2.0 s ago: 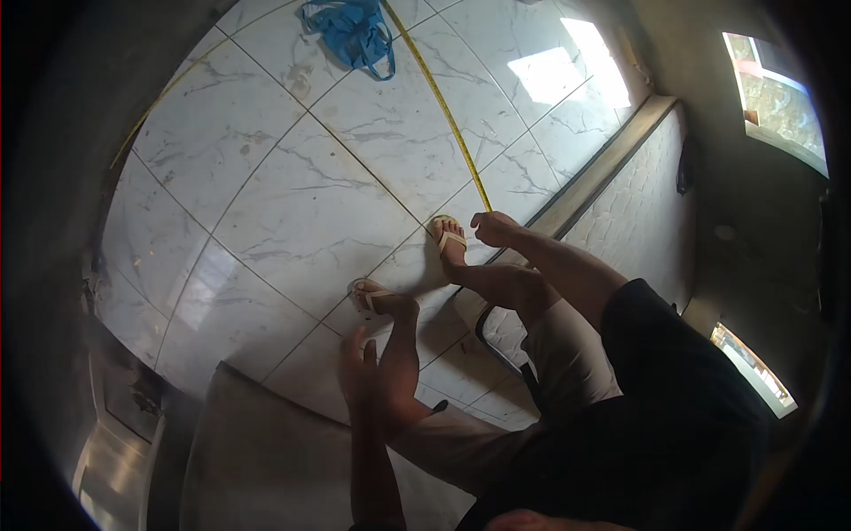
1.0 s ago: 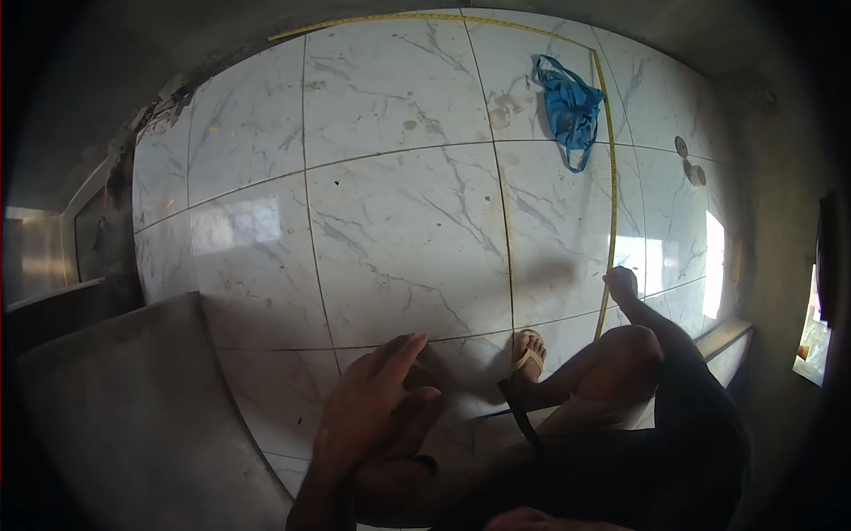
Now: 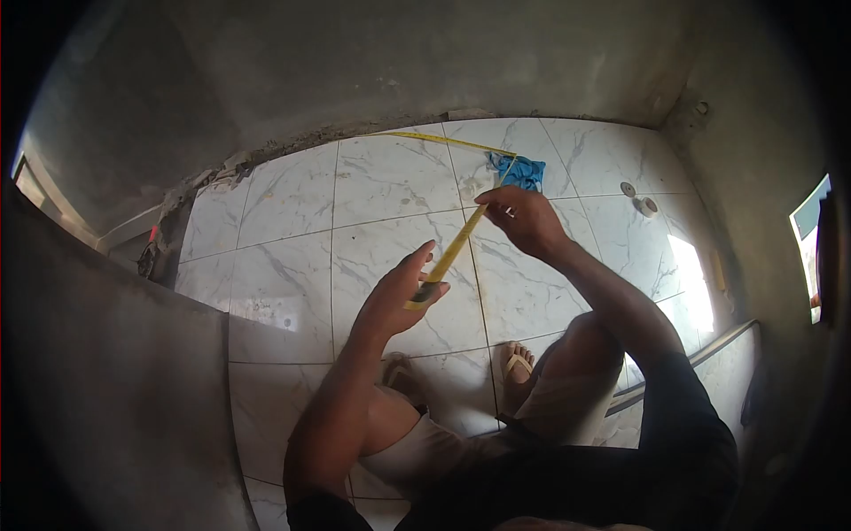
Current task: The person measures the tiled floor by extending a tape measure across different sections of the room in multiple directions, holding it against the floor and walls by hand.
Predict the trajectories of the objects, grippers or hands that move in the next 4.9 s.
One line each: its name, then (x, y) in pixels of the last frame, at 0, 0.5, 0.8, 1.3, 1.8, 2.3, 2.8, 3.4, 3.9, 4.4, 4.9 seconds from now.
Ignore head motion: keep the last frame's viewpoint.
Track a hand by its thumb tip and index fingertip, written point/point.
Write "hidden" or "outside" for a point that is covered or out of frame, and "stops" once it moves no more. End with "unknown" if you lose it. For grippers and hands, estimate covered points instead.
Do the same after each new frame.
yellow tape measure blade: (511, 165) (472, 167) (495, 202) (535, 217) (561, 203) (534, 246) (512, 246) (497, 224) (483, 224) (515, 233) (514, 230)
left hand: (442, 290)/(425, 247) (470, 250)/(433, 183) (485, 225)/(490, 204) (699, 242)/(703, 190) (611, 229)/(581, 138) (487, 284)/(479, 237) (452, 249)/(462, 230) (420, 225)/(428, 205) (453, 230)/(458, 210) (495, 257)/(494, 224) (462, 261)/(462, 255)
right hand: (488, 211)/(483, 200) (603, 59)/(536, 37) (810, 183)/(741, 41) (510, 242)/(505, 202) (610, 201)/(575, 168) (621, 204)/(591, 159) (630, 231)/(615, 164) (662, 204)/(637, 147) (630, 182)/(607, 149) (562, 196)/(556, 170) (569, 187)/(563, 166)

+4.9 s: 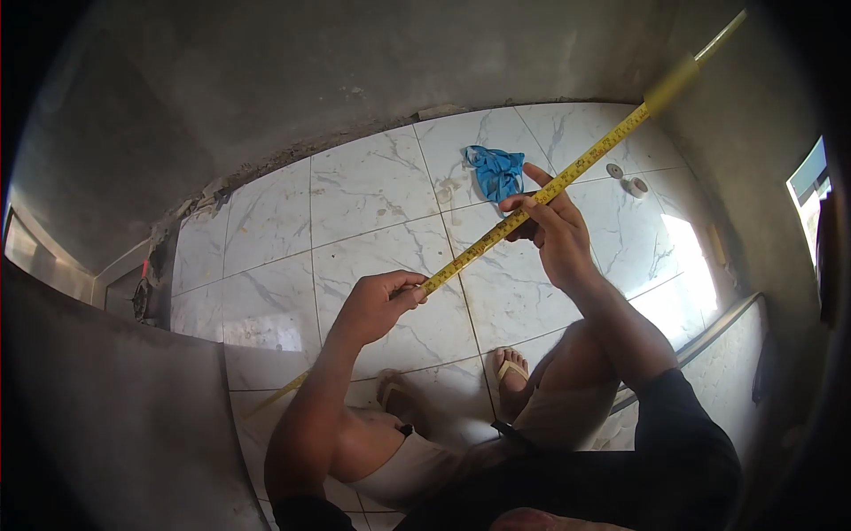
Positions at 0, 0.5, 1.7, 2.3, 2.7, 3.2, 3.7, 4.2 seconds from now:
yellow tape measure blade: (485, 242) (468, 238) (471, 229) (463, 234) (469, 230) (491, 211) (497, 208) (518, 199)
left hand: (421, 292)/(424, 284) (411, 272)/(416, 266) (420, 283)/(414, 266) (406, 274)/(401, 254) (415, 272)/(410, 244) (392, 277)/(389, 246) (393, 279)/(389, 253) (386, 288)/(383, 264)
right hand: (533, 200)/(526, 172) (480, 250)/(475, 217) (495, 226)/(480, 209) (500, 220)/(479, 221) (498, 222)/(480, 220) (530, 198)/(511, 191) (529, 198)/(509, 193) (573, 174)/(555, 163)

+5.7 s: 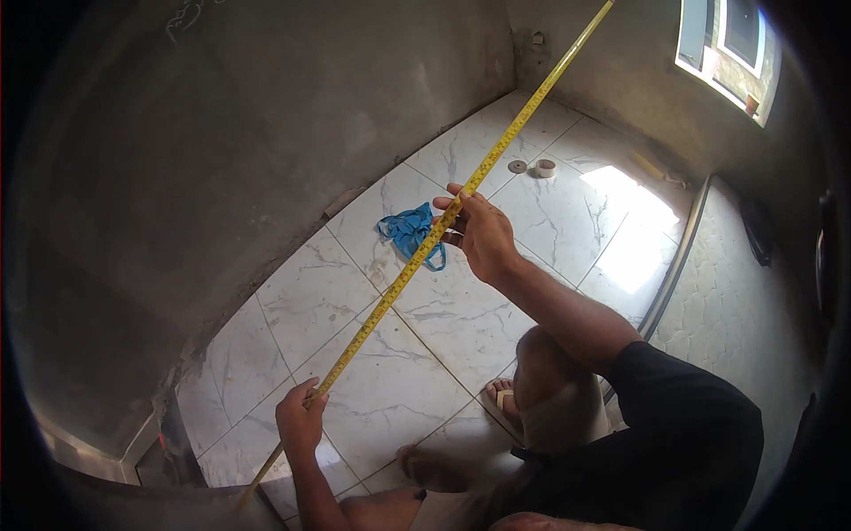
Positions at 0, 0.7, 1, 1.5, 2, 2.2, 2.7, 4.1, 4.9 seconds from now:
yellow tape measure blade: (428, 244) (439, 230) (425, 244) (402, 291) (381, 283) (377, 287) (384, 287) (362, 331) (415, 286)
left hand: (324, 398)/(314, 381) (320, 383)/(306, 368) (319, 364)/(329, 357) (290, 366)/(303, 361) (284, 379)/(290, 375) (284, 380)/(291, 375) (290, 382)/(296, 380) (345, 377)/(348, 379) (351, 375)/(345, 365)
right hand: (467, 193)/(448, 190) (475, 188)/(469, 186) (422, 242)/(414, 240) (390, 295)/(373, 293) (408, 278)/(393, 245) (403, 297)/(387, 255) (445, 240)/(428, 229) (458, 208)/(443, 198) (475, 197)/(478, 175)

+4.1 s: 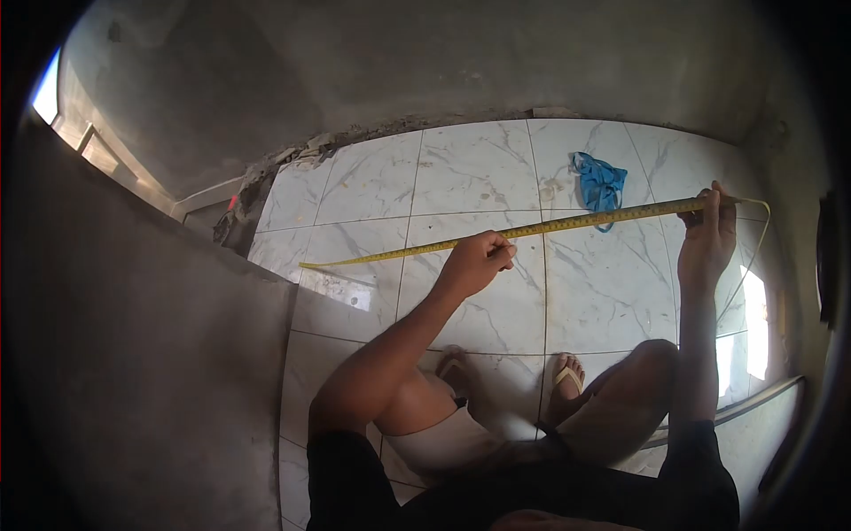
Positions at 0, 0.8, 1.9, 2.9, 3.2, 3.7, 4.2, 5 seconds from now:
yellow tape measure blade: (572, 223) (653, 224) (681, 238) (673, 196) (660, 199) (594, 161) (531, 155) (573, 62)
left hand: (512, 250)/(508, 253) (527, 252)/(526, 240) (549, 281)/(552, 278) (515, 253)/(521, 252) (514, 262)/(521, 255) (483, 237)/(487, 231) (462, 217)/(458, 205) (462, 220)/(459, 206)
right hand: (716, 198)/(708, 181) (740, 203)/(744, 191) (782, 207)/(809, 197) unknown

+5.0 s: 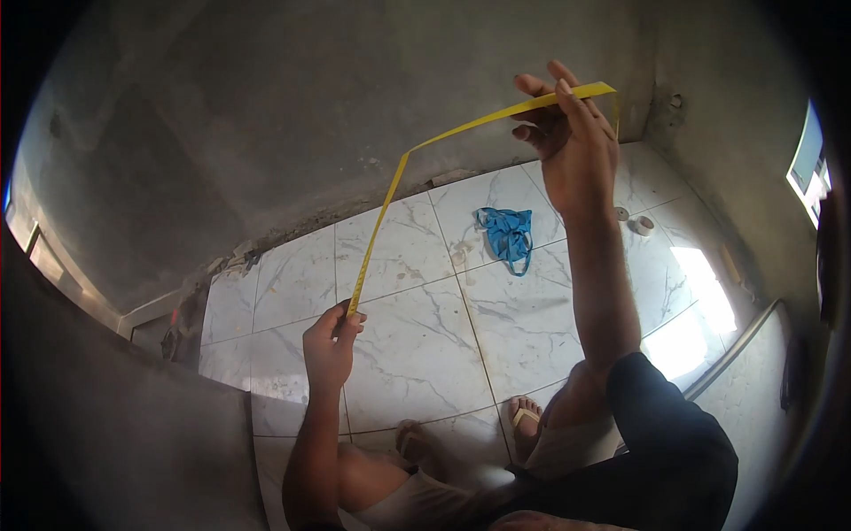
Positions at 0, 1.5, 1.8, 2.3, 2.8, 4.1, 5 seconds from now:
yellow tape measure blade: (406, 157) (420, 305) (433, 311) (454, 286) (465, 285) (485, 295) (466, 314)
left hand: (355, 315)/(353, 303) (328, 351)/(329, 348) (340, 359)/(341, 359) (361, 361)/(364, 363) (400, 348)/(403, 347) (388, 377)/(391, 359) (396, 370)/(397, 354)
right hand: (570, 88)/(548, 68) (544, 230)/(550, 227) (551, 238)/(556, 236) (540, 204)/(537, 206) (491, 259)/(486, 257) (502, 276)/(500, 278) (484, 293)/(487, 288)

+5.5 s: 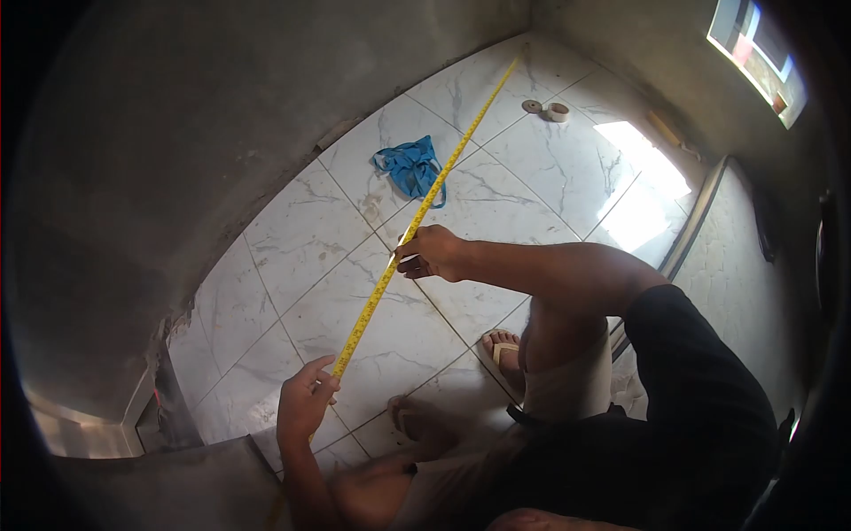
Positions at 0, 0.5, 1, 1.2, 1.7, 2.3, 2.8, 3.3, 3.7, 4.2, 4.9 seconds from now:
yellow tape measure blade: (386, 279) (405, 252) (413, 249) (413, 251) (413, 248) (416, 249) (416, 252) (412, 254) stops
left hand: (335, 381)/(333, 360) (336, 395)/(331, 372) (341, 396)/(336, 369) (345, 394)/(342, 367) (349, 398)/(335, 368) (356, 406)/(342, 375) (354, 394)/(345, 366) (353, 385)/(345, 359) (357, 371)/(351, 345) (351, 371)/(344, 343) (352, 381)/(346, 355)
right hand: (399, 251)/(401, 248) (421, 216)/(422, 214) (436, 195)/(436, 195) (423, 211)/(429, 209) (431, 202)/(432, 196) (431, 201)/(433, 197) (432, 201)/(437, 197) (431, 208)/(441, 193) (425, 211)/(442, 185) (424, 217)/(436, 189) (427, 243)/(416, 228)

